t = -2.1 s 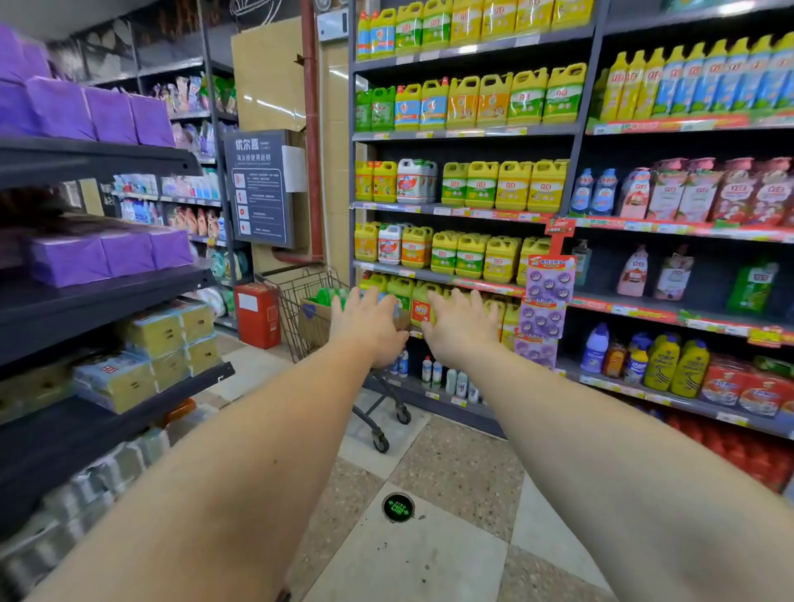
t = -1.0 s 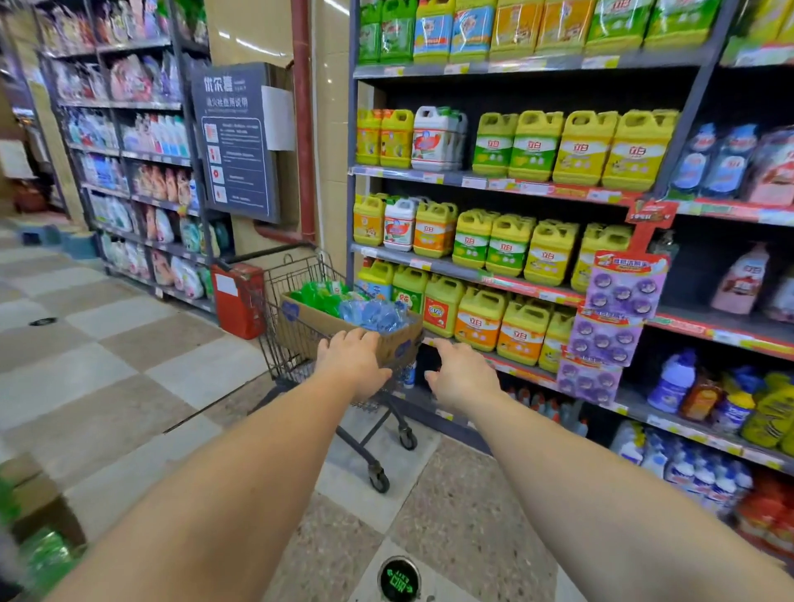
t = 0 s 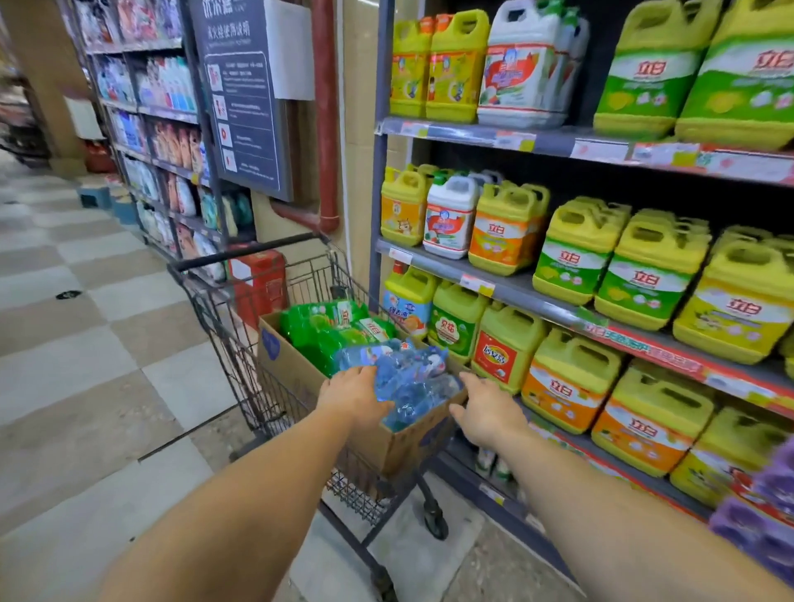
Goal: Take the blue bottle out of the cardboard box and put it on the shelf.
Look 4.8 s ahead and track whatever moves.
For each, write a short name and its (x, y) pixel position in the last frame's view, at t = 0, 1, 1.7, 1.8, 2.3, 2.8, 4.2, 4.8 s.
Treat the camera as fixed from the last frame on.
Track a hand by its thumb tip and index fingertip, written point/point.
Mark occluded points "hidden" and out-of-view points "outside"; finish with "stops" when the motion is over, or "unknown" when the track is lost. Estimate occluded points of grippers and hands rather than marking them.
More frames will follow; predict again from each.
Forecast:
blue pump bottle of dish soap: (407, 374) (417, 355) (406, 334) (412, 323) (583, 315) outside hidden hidden
left hand: (396, 398)/(375, 363) (419, 375)/(394, 364) (399, 350)/(388, 345) (400, 342)/(392, 339) (552, 361)/(553, 348) outside unknown
right hand: (451, 400)/(462, 370) (423, 371)/(436, 356) (412, 342)/(433, 320) (411, 329)/(446, 308) (565, 331)/(588, 326) outside unknown

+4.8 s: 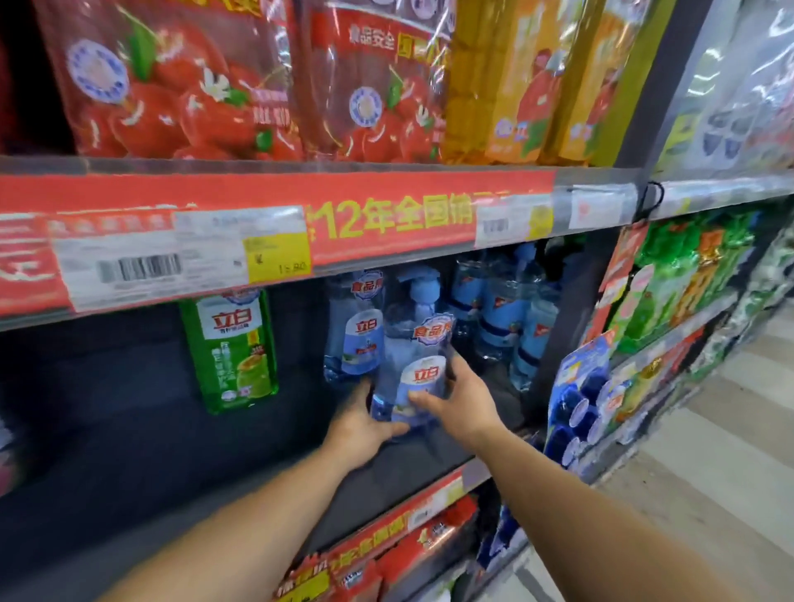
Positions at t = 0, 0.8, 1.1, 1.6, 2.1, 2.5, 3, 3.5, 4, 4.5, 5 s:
blue pump bottle of dish soap: (413, 362) (383, 348) stops
left hand: (406, 427)/(383, 382) (375, 408)/(347, 382) (278, 476)/(225, 455) unknown
right hand: (410, 395)/(429, 355) (403, 391)/(417, 363) (296, 492)/(290, 442) unknown

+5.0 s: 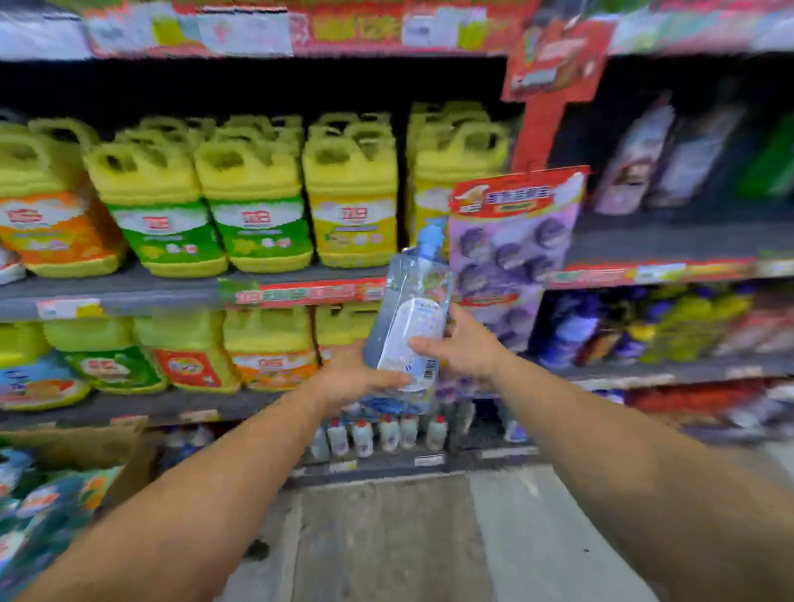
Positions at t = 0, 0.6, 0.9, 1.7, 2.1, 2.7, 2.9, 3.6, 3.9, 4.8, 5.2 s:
blue pump bottle of dish soap: (412, 326) outside outside outside outside outside outside outside outside outside outside
left hand: (405, 381)/(400, 360) outside outside outside outside outside outside outside outside outside (730, 371)/(688, 387)
right hand: (405, 348)/(422, 314) outside outside outside outside outside outside outside outside outside (734, 358)/(686, 320)

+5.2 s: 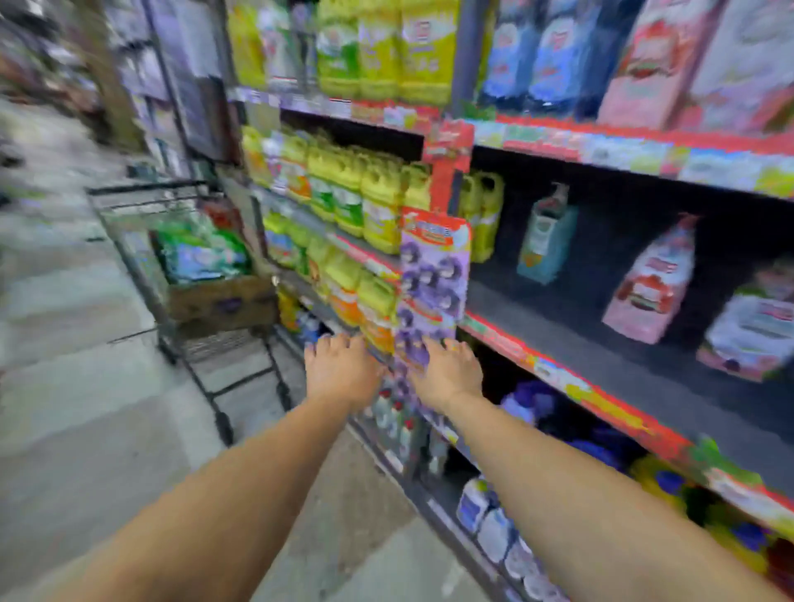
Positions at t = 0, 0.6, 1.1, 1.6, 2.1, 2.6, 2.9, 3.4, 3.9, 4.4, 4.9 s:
blue pump bottle of dish soap: (198, 258) (198, 258) (198, 258) (198, 258) (206, 255) (208, 258) (206, 243) (240, 223) (335, 275) (494, 419) outside
left hand: (385, 364)/(358, 351) (226, 270)/(198, 257) (201, 251)/(179, 241) (192, 245)/(181, 231) (197, 256)/(186, 251) (200, 260)/(191, 258) (199, 250)/(193, 252) (234, 244)/(237, 239) (325, 306)/(342, 300) (473, 463)/(504, 439) outside
right hand: (403, 369)/(424, 343) (249, 264)/(261, 246) (225, 248)/(236, 235) (210, 245)/(224, 239) (217, 260)/(230, 258) (220, 265)/(230, 264) (212, 248)/(229, 250) (244, 233)/(255, 226) (336, 285)/(369, 292) (510, 443)/(582, 465) outside

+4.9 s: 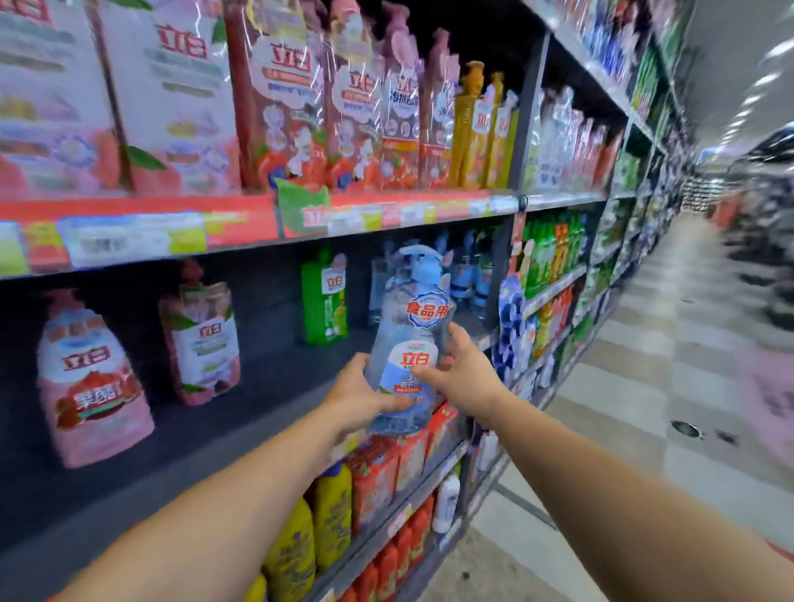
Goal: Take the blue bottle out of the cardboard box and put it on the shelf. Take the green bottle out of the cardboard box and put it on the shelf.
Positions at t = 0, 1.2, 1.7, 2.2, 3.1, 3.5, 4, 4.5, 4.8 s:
blue pump bottle of dish soap: (409, 351) (456, 291) (464, 287) stops
left hand: (414, 407)/(384, 375) (452, 334)/(431, 321) (457, 326)/(440, 321) (419, 351)/(392, 347) unknown
right hand: (407, 369)/(426, 327) (451, 327)/(454, 313) (457, 323)/(464, 306) (435, 341)/(436, 320) unknown

